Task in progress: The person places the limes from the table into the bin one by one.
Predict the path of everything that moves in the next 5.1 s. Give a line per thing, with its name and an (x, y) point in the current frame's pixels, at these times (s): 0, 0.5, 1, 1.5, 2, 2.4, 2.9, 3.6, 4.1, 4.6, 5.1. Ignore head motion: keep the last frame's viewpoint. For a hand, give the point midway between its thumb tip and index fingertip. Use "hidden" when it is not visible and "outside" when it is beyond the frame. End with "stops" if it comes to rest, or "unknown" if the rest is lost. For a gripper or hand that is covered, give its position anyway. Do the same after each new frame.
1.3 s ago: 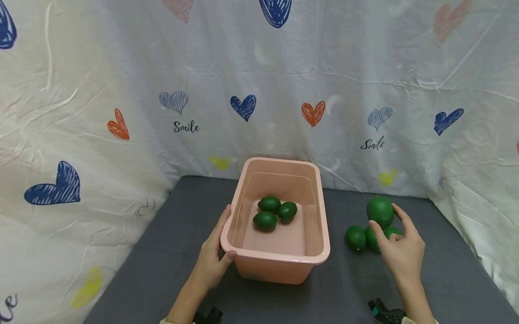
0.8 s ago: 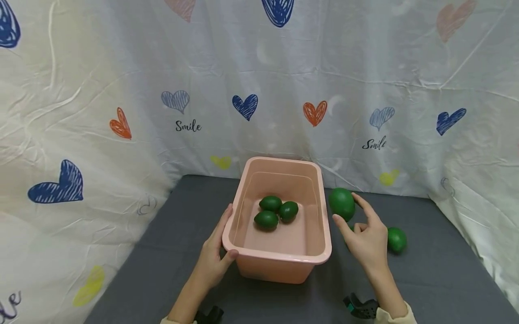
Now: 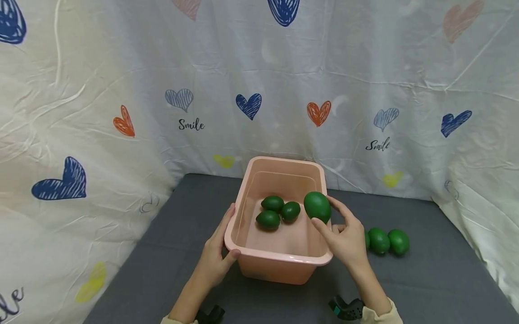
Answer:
green lime: (317, 207) (290, 253) stops
green lime: (398, 242) (398, 242) (398, 242) (398, 242) (398, 242) (399, 241) (400, 240) (402, 240) (405, 228) (404, 213) (376, 210)
right hand: (301, 206) (304, 206) (312, 207) (342, 213) (370, 224) (382, 234) (383, 237) (384, 236) (387, 224) (382, 210) (356, 208)

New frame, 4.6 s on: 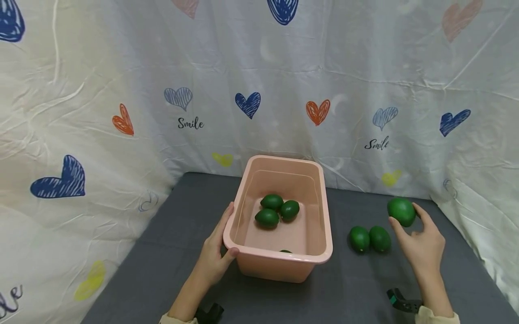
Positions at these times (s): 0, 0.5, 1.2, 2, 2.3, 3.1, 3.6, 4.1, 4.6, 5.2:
green lime: (401, 212) (374, 208) (325, 203) (311, 211) (258, 235) stops
green lime: (379, 238) (379, 238) (379, 238) (379, 238) (379, 238) (379, 238) (379, 238) (378, 238) (383, 239) (390, 238)
right hand: (381, 209) (354, 207) (309, 204) (302, 204) (304, 204) (325, 201) (342, 219) (356, 230) (364, 234) (372, 233)

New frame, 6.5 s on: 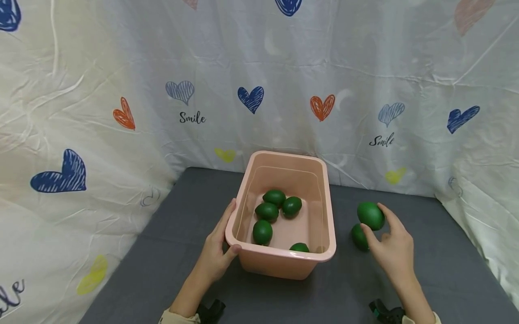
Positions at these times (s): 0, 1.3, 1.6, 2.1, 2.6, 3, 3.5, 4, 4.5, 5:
green lime: (371, 215) (319, 208) (320, 205) (282, 224) stops
right hand: (350, 213) (304, 206) (304, 202) (305, 205) (314, 206) (326, 211) (339, 219) (344, 227) stops

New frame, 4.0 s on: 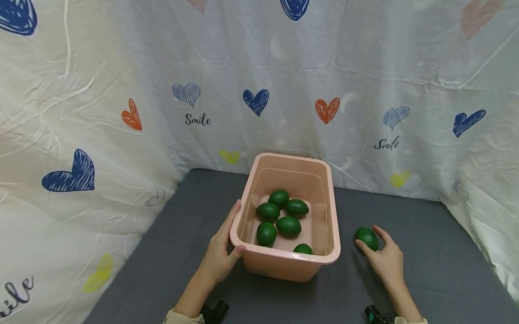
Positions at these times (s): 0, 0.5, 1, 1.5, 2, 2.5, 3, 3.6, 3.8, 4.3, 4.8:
green lime: (367, 238) (368, 239) (369, 237) (378, 226) (378, 216) (367, 212) (338, 206) (327, 210) (325, 210) (304, 230) (304, 230)
right hand: (348, 230) (350, 234) (351, 232) (358, 220) (358, 211) (347, 209) (320, 204) (308, 207) stops

